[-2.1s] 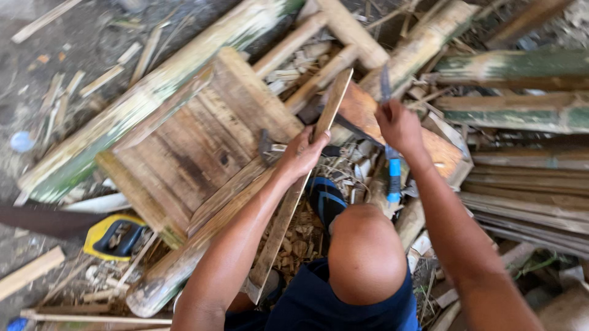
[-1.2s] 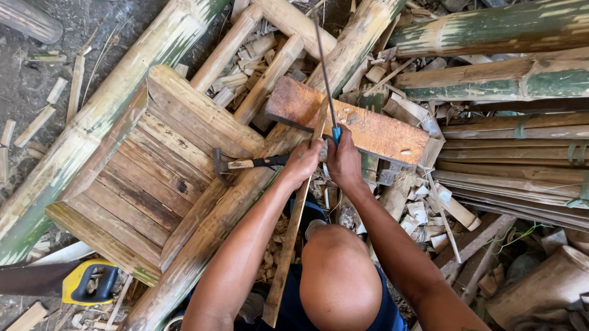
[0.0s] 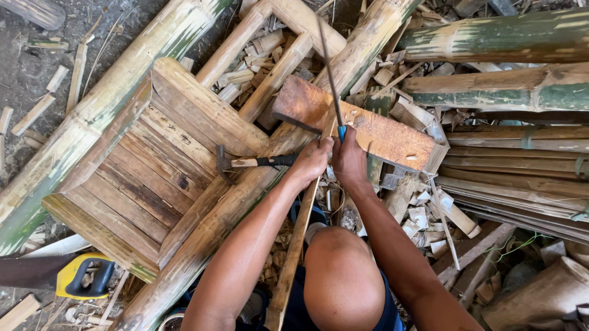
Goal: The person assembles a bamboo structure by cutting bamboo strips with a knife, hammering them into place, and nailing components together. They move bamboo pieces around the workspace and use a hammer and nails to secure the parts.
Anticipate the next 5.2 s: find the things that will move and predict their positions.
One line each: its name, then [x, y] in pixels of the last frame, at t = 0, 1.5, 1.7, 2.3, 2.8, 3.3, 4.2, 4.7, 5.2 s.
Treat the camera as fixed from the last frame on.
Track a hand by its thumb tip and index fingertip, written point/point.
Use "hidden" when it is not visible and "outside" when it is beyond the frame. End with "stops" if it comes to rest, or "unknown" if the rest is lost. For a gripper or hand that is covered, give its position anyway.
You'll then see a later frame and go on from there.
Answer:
flat bamboo strip: [302, 216] [287, 214] [285, 219] [283, 211] [313, 155] [309, 220] [307, 220] [299, 224] [284, 220]
long knife with blue handle: [333, 90] [361, 81] [334, 91] [333, 101] [339, 104] [374, 96] [365, 93] [335, 94] [343, 93]
left hand: [330, 136]/[332, 154] [325, 147]/[324, 156] [324, 152]/[320, 158] [321, 155]/[314, 153] [314, 164]/[301, 142] [334, 147]/[333, 161] [335, 146]/[334, 155] [333, 150]/[329, 163] [329, 150]/[318, 147]
right hand: [340, 138]/[348, 129] [358, 146]/[365, 139] [344, 139]/[351, 137] [338, 146]/[348, 145] [339, 148]/[347, 147] [352, 153]/[353, 153] [354, 154]/[359, 146] [342, 148]/[352, 144] [344, 144]/[353, 140]

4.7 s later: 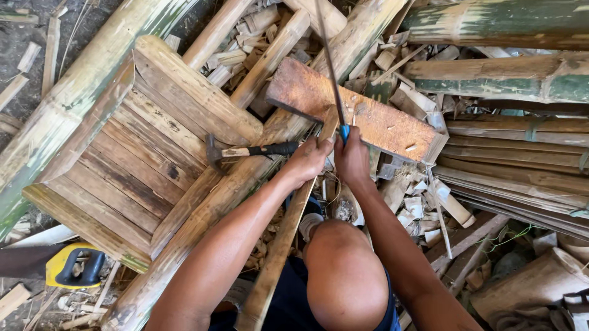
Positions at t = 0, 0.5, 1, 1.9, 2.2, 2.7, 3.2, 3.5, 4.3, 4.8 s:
flat bamboo strip: [293, 216] [278, 211] [274, 210] [210, 142] [179, 153] [143, 242] [91, 207] [91, 208] [101, 212] [119, 220]
long knife with blue handle: [333, 78] [341, 78] [334, 77] [336, 102] [340, 100] [181, 129] [137, 162] [149, 162] [158, 172] [178, 200]
left hand: [330, 140]/[325, 152] [325, 140]/[314, 136] [319, 146]/[314, 143] [269, 127]/[291, 108] [251, 139]/[261, 96] [109, 205]/[62, 216] [102, 202]/[70, 207] [103, 203]/[78, 222] [110, 209]/[85, 221] [115, 209]/[90, 219]
right hand: [339, 137]/[349, 133] [342, 133]/[351, 129] [338, 133]/[347, 129] [347, 147]/[350, 148] [351, 143]/[357, 139] [226, 151]/[241, 140] [184, 177]/[196, 168] [197, 177]/[211, 170] [199, 180]/[205, 167] [210, 190]/[208, 177]

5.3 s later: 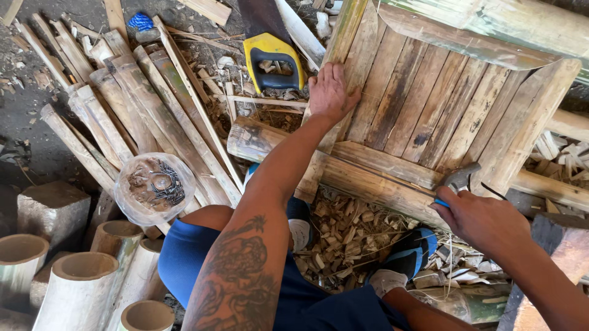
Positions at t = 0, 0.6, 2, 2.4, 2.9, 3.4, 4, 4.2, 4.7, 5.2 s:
flat bamboo strip: [342, 101] [344, 101] [516, 275] [512, 278] [529, 291] [573, 316] [536, 294] [584, 313] [508, 266] [533, 269]
long knife with blue handle: [396, 180] [387, 179] outside outside outside outside outside outside outside [564, 320]
left hand: [358, 89]/[339, 65] [359, 90]/[340, 69] [471, 275]/[491, 257] [470, 278]/[497, 259] [487, 287]/[507, 275] [503, 297]/[520, 281] [504, 299]/[505, 284] [512, 298]/[519, 281] [500, 262]/[469, 260] [509, 273]/[521, 256]
right hand: [435, 209]/[451, 201] [423, 207]/[437, 200] [534, 309]/[539, 309] [528, 305]/[530, 304] [541, 311]/[542, 309] outside [553, 305]/[572, 315] outside [530, 311]/[537, 318] [514, 318]/[512, 320]

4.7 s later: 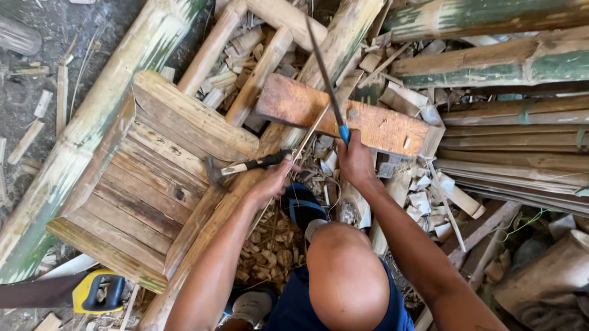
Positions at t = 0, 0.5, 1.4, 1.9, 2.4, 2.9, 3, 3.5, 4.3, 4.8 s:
flat bamboo strip: [302, 145] [288, 143] [262, 113] [257, 128] [253, 118] [250, 118] [250, 116] [248, 120] [263, 116] [261, 117]
long knife with blue handle: [329, 87] [363, 107] [326, 82] [318, 104] [317, 95] [322, 96] [349, 84] [345, 89] [329, 88] [314, 94]
left hand: [288, 159]/[297, 171] [283, 168]/[279, 147] [276, 128]/[272, 122] [287, 130]/[281, 128] [282, 119]/[279, 116] [283, 118]/[282, 118] [280, 118]/[277, 118] [278, 117]/[277, 116] [286, 124]/[280, 121] [289, 127]/[284, 125]
right hand: [340, 142]/[350, 135] [354, 148]/[361, 147] [354, 142]/[360, 133] [345, 146]/[353, 140] [344, 138]/[353, 132] [347, 141]/[355, 138] [358, 140]/[362, 137] [347, 144]/[355, 137] [349, 141]/[356, 135] [343, 142]/[352, 136]

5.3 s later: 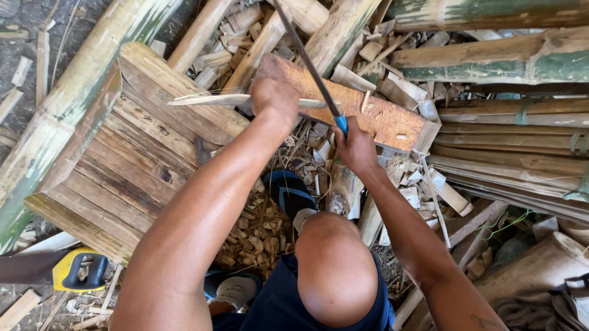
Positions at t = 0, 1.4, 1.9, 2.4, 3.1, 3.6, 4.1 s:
flat bamboo strip: [247, 99] [241, 104] [287, 131] [91, 201] [80, 214] [74, 227] [70, 230]
long knife with blue handle: [317, 77] [326, 81] [330, 96] [268, 101] [128, 155] [150, 160] [145, 166]
left hand: [270, 112]/[266, 106] [274, 109]/[268, 107] [279, 144]/[274, 132] [134, 195]/[142, 193] [122, 224]/[114, 208] [129, 232]/[92, 230] [132, 242]/[92, 229]
right hand: [337, 129]/[345, 124] [329, 132]/[340, 132] [325, 140]/[322, 148] [298, 147]/[309, 149] [179, 171]/[191, 159] [196, 185]/[197, 168] [192, 191]/[193, 174]

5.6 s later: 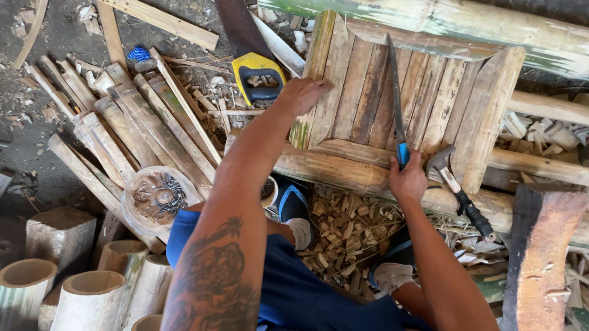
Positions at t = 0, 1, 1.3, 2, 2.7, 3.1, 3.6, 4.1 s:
flat bamboo strip: [332, 81] [330, 83] [330, 81] [319, 88] stops
long knife with blue handle: [398, 109] [393, 111] [392, 110] [384, 127] stops
claw hammer with black grip: [456, 189] [456, 189] [456, 189] [411, 141] [245, 173] [269, 166] [296, 155] [344, 112]
left hand: [313, 104]/[330, 87] [313, 116]/[335, 83] [310, 119]/[337, 80] [242, 131]/[239, 123] [170, 191]/[171, 186] [178, 186]/[177, 178] [163, 195]/[164, 191] [244, 98]/[244, 91]
right hand: [393, 158]/[410, 151] [388, 165]/[406, 155] [392, 161]/[407, 153] [402, 139]/[410, 139] [260, 182]/[259, 174] [273, 174]/[277, 172] [296, 167]/[300, 168] [338, 132]/[339, 122]

